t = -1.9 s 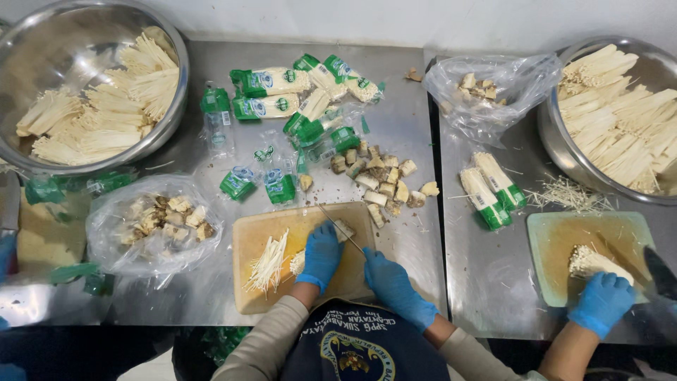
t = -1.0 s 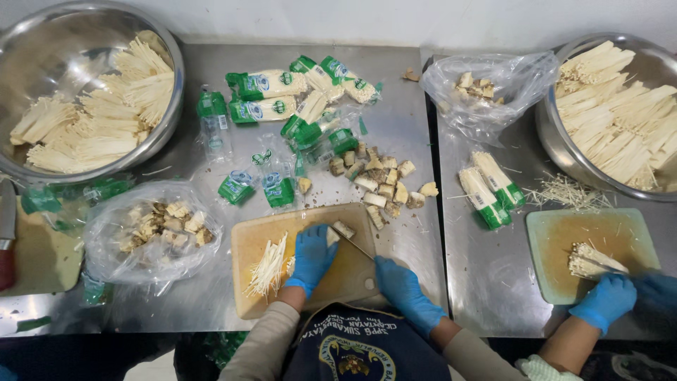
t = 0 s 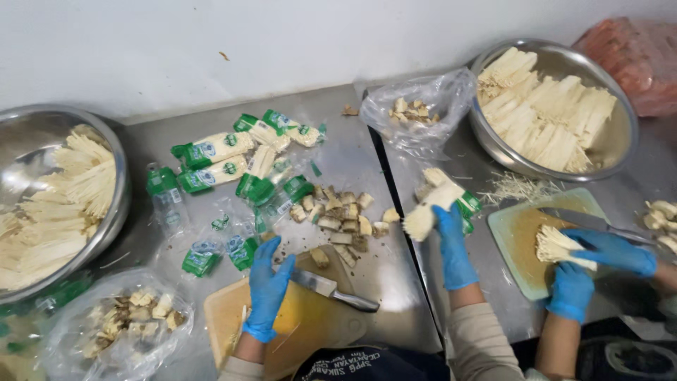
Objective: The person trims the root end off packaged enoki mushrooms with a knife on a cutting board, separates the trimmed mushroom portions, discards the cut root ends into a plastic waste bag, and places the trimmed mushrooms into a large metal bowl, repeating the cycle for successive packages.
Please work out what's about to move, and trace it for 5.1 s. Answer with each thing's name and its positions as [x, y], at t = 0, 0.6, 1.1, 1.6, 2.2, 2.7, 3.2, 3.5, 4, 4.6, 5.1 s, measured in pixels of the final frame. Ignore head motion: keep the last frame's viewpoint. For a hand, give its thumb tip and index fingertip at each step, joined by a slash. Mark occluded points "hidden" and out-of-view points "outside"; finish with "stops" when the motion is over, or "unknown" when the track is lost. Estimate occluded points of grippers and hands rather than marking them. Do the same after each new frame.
enoki mushroom bunch: [433, 210] [463, 210] [452, 203] stops
enoki mushroom bunch: [220, 173] [220, 173] [218, 182] [330, 269] [313, 297] [336, 333] [341, 336] [344, 338] [318, 302] [322, 312] [314, 308]
green and clear enoki wrapper: [209, 176] [218, 180] [213, 192] [325, 278] [319, 296] [326, 329] [327, 333] [328, 335] [309, 300] [308, 317] [304, 314]
left hand: [292, 258]/[278, 239] [218, 184]/[179, 164] [217, 209]/[199, 205] [327, 301]/[311, 288] [318, 285]/[314, 274] [313, 307]/[317, 296] [324, 306]/[328, 298] [319, 310]/[324, 303] [254, 285]/[253, 280] [274, 276]/[275, 272] [283, 277]/[288, 267]
right hand: [433, 200]/[440, 187] [470, 211]/[498, 203] [388, 232]/[401, 211] [339, 264]/[332, 252] [333, 273]/[329, 255] [328, 306]/[328, 300] [337, 311]/[342, 307] [323, 300]/[323, 301] [357, 268]/[351, 271] [326, 289]/[320, 280] [309, 288]/[305, 281]

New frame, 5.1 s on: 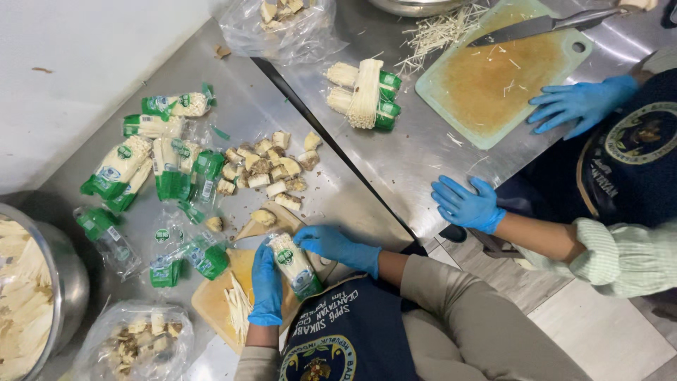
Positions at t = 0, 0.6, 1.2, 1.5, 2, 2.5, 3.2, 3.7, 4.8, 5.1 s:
enoki mushroom bunch: [293, 264] [305, 268] [291, 267] [295, 260] [300, 267] [300, 240] [296, 234] [298, 210] [318, 132] [297, 153]
green and clear enoki wrapper: [297, 270] [311, 274] [304, 278] [303, 268] [303, 274] [307, 250] [301, 250] [295, 230] [211, 208] [137, 226]
left hand: [268, 247]/[270, 235] [286, 268]/[284, 260] [296, 260]/[262, 250] [285, 255]/[264, 225] [287, 246]/[282, 247] [274, 246]/[280, 243] [276, 261]/[280, 261] [293, 261]/[277, 243] [193, 240]/[201, 240] [275, 209]/[244, 188]
right hand: [295, 245]/[289, 240] [310, 265]/[302, 258] [301, 269]/[290, 250] [292, 250]/[282, 237] [289, 246]/[296, 241] [312, 205]/[310, 205] [302, 240]/[297, 222] [465, 90]/[437, 81] [337, 107]/[328, 118] [315, 138]/[303, 146]

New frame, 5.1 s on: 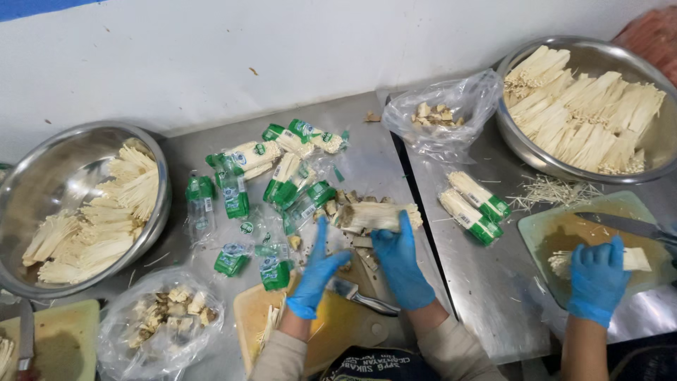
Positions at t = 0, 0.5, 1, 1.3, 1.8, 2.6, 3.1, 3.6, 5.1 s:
steel kitchen knife: [354, 293] [354, 293] [345, 286] [359, 261] [355, 288] [365, 299] [366, 298] [331, 304] [342, 304]
enoki mushroom bunch: [381, 217] [300, 240] [289, 324] [329, 324] [338, 305] [330, 308] [330, 305] [300, 307] [474, 211]
left hand: [343, 253]/[322, 221] [280, 231]/[292, 220] [292, 306]/[297, 293] [346, 320]/[333, 292] [353, 306]/[336, 286] [355, 303]/[337, 282] [351, 300]/[336, 282] [311, 308]/[292, 285] [315, 310]/[306, 291]
right hand: [402, 214]/[389, 215] [375, 228]/[366, 229] [368, 315]/[363, 292] [386, 281]/[380, 265] [383, 319]/[383, 300] [384, 322]/[384, 309] [390, 317]/[388, 309] [330, 315]/[330, 283] [486, 183]/[481, 182]

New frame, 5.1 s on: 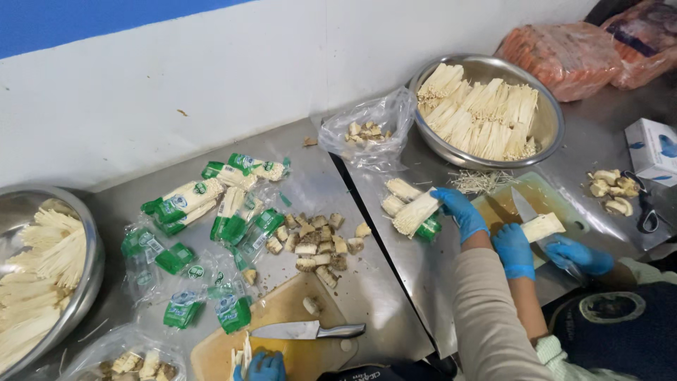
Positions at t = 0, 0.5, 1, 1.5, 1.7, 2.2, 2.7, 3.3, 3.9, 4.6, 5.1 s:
green and clear enoki package: [184, 200] [184, 200] [184, 200] [184, 200] [184, 200] [191, 199] [286, 267] [312, 364] [325, 346] [248, 355] [296, 363]
left hand: [288, 346]/[274, 328] [264, 357]/[256, 346] [248, 360]/[224, 353] [216, 283]/[199, 274] [212, 236]/[197, 217] [220, 206]/[205, 195] [297, 288]/[269, 261] [304, 324]/[305, 318] [317, 324]/[316, 325] [187, 355]/[192, 351] [260, 312]/[264, 313]
right hand: [423, 185]/[419, 185] [390, 217]/[399, 205] [328, 287]/[328, 288] [329, 300]/[323, 288] [333, 290]/[328, 280] [331, 283]/[327, 272] [330, 273]/[324, 245] [318, 319]/[316, 312] [322, 309]/[324, 310] [374, 223]/[370, 222] [285, 302]/[281, 300]

